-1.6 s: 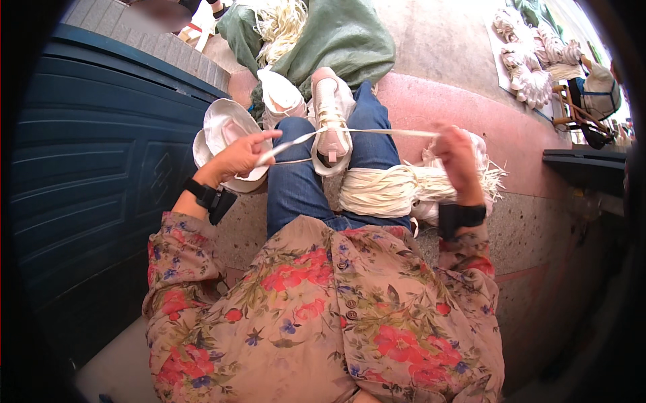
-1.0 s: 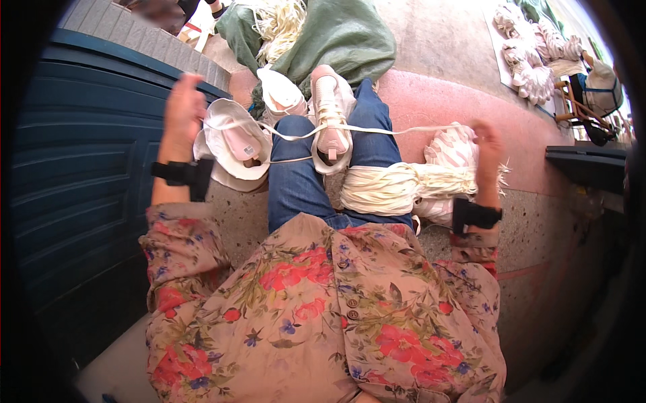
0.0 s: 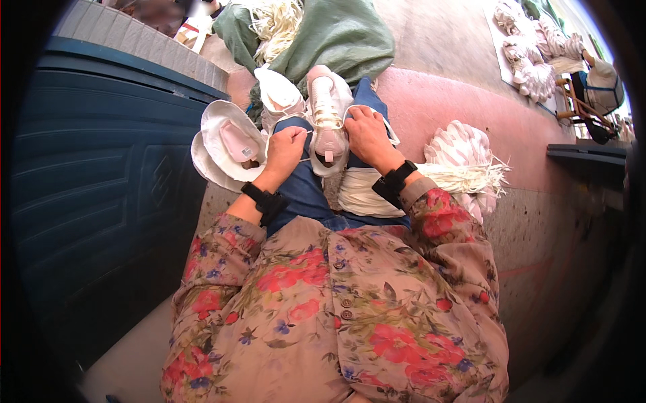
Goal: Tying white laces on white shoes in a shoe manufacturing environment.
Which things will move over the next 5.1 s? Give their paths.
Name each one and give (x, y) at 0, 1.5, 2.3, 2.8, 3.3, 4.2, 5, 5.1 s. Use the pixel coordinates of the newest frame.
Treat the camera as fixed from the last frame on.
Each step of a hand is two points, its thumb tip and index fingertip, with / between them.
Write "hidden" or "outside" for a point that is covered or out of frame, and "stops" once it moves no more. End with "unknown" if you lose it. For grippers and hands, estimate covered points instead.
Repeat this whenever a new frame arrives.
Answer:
white shoelace: (328, 123) (360, 110) (350, 99) (394, 111) (331, 126) (334, 123) (329, 127) (329, 128)
left hand: (305, 133)/(305, 132) (341, 100)/(343, 93) (356, 103)/(353, 89) (339, 111)/(338, 103) (316, 127)/(313, 121) (312, 129)/(307, 134) (306, 125)/(305, 124) (307, 125)/(306, 123)
right hand: (352, 132)/(350, 126) (348, 140)/(348, 137) (357, 128)/(352, 123) (558, 83)/(550, 71) (331, 136)/(330, 142) (329, 139)/(328, 132) (445, 40)/(433, 47) (452, 37)/(438, 40)

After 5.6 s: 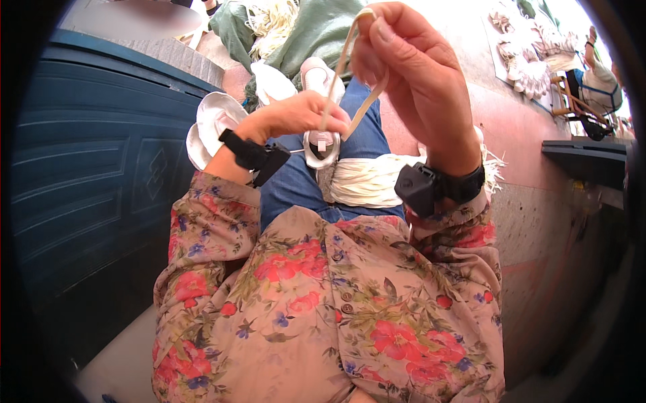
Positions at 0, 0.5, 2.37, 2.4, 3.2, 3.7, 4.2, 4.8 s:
white shoelace: (338, 91) (354, 105) (321, 117) (321, 117) (328, 118) (328, 117) (326, 116) (332, 117)
left hand: (339, 127)/(344, 124) (340, 132)/(342, 117) (302, 127)/(299, 130) (302, 127)/(299, 130) (311, 126)/(308, 130) (310, 128)/(308, 129) (310, 127)/(305, 132) (323, 133)/(320, 131)
right hand: (406, 21)/(382, 23) (416, 31)/(395, 37) (343, 125)/(347, 124) (344, 125)/(347, 125) (344, 127)/(350, 131) (343, 128)/(348, 130) (340, 132)/(346, 132) (345, 132)/(350, 133)

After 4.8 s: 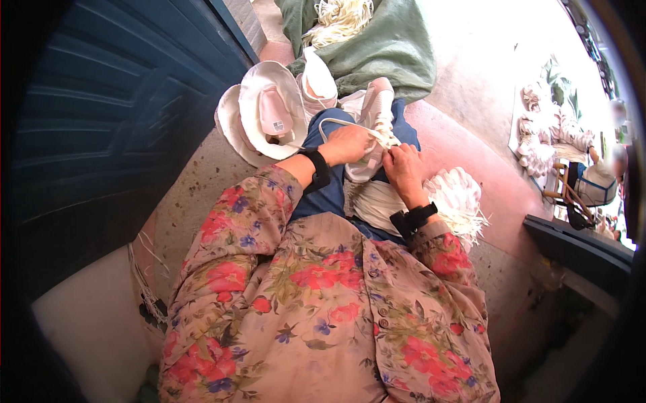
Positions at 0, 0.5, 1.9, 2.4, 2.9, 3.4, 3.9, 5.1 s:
white and pink shoe upper: (373, 128) (374, 128) (365, 126) (371, 126) (378, 121) (374, 120) (371, 129) (399, 132)
left hand: (368, 147)/(364, 144) (361, 135)/(353, 138) (354, 135)/(346, 139) (359, 141)/(360, 137) (395, 159)/(394, 156) (380, 146)/(375, 144) (346, 92)/(341, 94) (229, 75)/(226, 59)
right hand: (387, 155)/(391, 157) (377, 155)/(380, 151) (366, 161)/(360, 139) (383, 153)/(390, 149) (383, 156)/(388, 155) (388, 156)/(390, 152) (385, 157)/(393, 143) (454, 178)/(456, 162)

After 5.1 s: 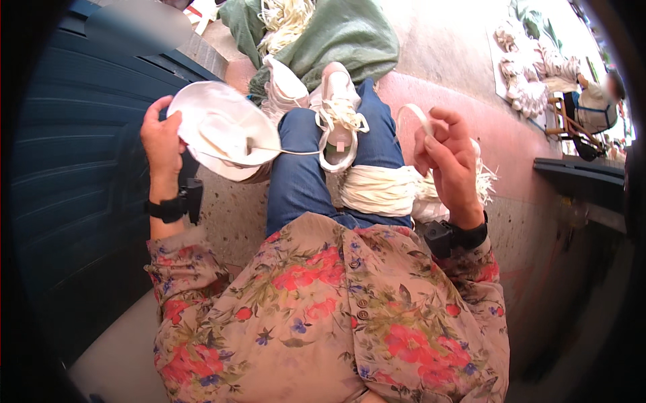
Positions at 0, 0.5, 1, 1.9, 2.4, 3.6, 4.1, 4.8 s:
white and pink shoe upper: (338, 117) (338, 117) (338, 117) (338, 117) (352, 120) (319, 87) stops
white and pink shoe upper: (224, 125) (273, 119) (311, 107) (313, 112) (310, 112) (347, 119) (342, 118) (351, 112)
white shoelace: (416, 113) (313, 127) (365, 121) (381, 110) (383, 153) (427, 156) (384, 127) (365, 148)
left hand: (181, 115)/(175, 101) (232, 120)/(234, 111) (266, 136)/(266, 128) (307, 147)/(302, 127) (300, 152)/(299, 127) (334, 166)/(347, 154) (336, 173)/(341, 162) (362, 148)/(358, 148)
right hand: (414, 143)/(412, 126) (276, 169)/(275, 150) (320, 119)/(315, 126) (370, 120)/(371, 119) (343, 168)/(344, 148) (452, 135)/(445, 132) (354, 144)/(363, 141) (361, 165)/(355, 169)

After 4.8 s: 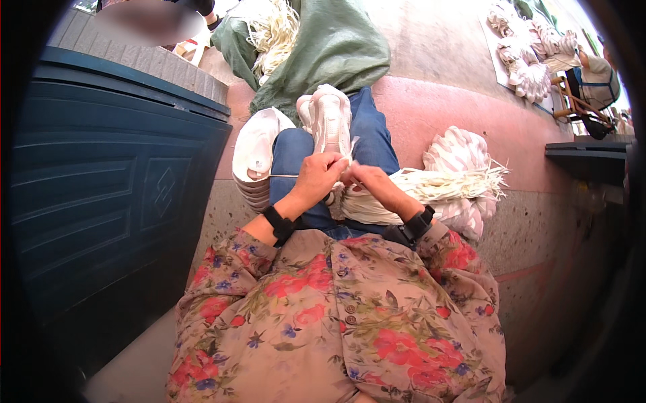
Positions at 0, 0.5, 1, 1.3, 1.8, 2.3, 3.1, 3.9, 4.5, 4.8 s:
white shoelace: (350, 161) (354, 152) (366, 154) (365, 156) (364, 153) (333, 119) (328, 115) (332, 116) (332, 122) (340, 123)
left hand: (346, 162)/(345, 161) (343, 142)/(340, 145) (334, 122)/(323, 118) (334, 122)/(324, 120) (332, 122)/(324, 120) (327, 120)/(323, 115) (84, 168)/(88, 161) (306, 146)/(295, 141) (316, 148)/(313, 142) (327, 126)/(329, 122)
right hand: (347, 178)/(344, 182) (382, 122)/(369, 121) (350, 121)/(349, 122) (345, 118)/(347, 119) (340, 116)/(340, 119) (338, 121)/(337, 112) (526, 147)/(523, 144) (341, 152)/(356, 148) (351, 149)/(354, 148) (362, 126)/(359, 124)

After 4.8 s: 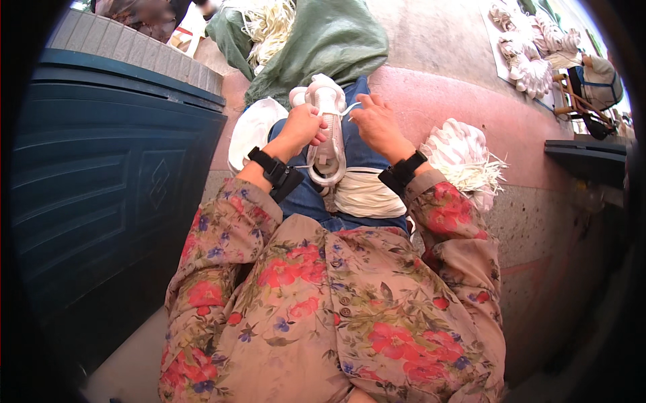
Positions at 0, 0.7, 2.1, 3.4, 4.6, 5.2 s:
white shoelace: (334, 114) (337, 112) (339, 111) (377, 129) (327, 108) (328, 109)
left hand: (321, 117)/(323, 113) (332, 112)/(331, 114) (334, 125)/(328, 123) (308, 90)/(308, 88) (322, 114)/(320, 118) (326, 117)/(320, 115)
right hand: (356, 117)/(354, 115) (348, 118)/(351, 119) (342, 127)/(342, 122) (590, 215)/(588, 203) (334, 105)/(338, 103) (337, 104)/(341, 102)

